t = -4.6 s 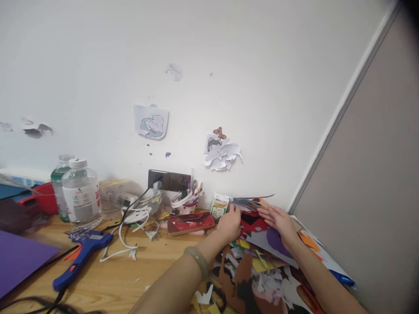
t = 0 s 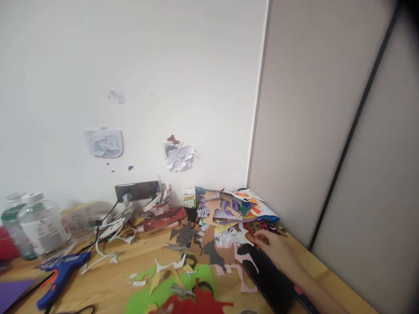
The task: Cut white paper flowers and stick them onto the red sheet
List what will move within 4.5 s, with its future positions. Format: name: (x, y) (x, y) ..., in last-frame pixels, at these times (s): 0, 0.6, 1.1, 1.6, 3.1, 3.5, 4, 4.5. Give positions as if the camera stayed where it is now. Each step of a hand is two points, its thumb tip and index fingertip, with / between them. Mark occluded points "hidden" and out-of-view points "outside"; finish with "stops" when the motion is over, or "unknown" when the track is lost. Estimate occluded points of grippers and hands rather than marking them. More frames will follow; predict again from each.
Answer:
red paper sheet: hidden hidden hidden (230, 206) (262, 164) (238, 205) (237, 201) (181, 301)
bunch of colored paper scraps: (229, 205) (234, 201) (232, 199) (229, 184) (227, 203) (218, 204) stops
right hand: (254, 238)/(254, 238) (257, 213)/(258, 213) (249, 197)/(247, 200) (243, 187)/(240, 189) (263, 188)/(257, 178) (253, 220)/(237, 213) (250, 216)/(236, 210) unknown

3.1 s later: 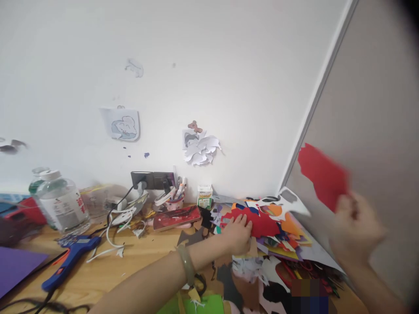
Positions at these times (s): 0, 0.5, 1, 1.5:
red paper sheet: (323, 177) (268, 223) (270, 222) outside
bunch of colored paper scraps: (254, 220) (243, 219) stops
left hand: (249, 242)/(251, 219) (245, 241)/(247, 226) (246, 237)/(249, 227) outside
right hand: (319, 213)/(308, 195) (289, 250)/(265, 232) (289, 247)/(266, 231) unknown

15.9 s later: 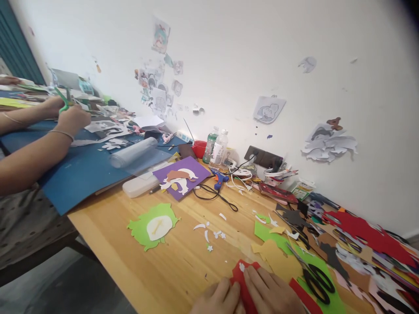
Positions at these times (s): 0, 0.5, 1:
right hand: (261, 289)/(244, 274) (256, 285)/(239, 277) (274, 282)/(245, 265)

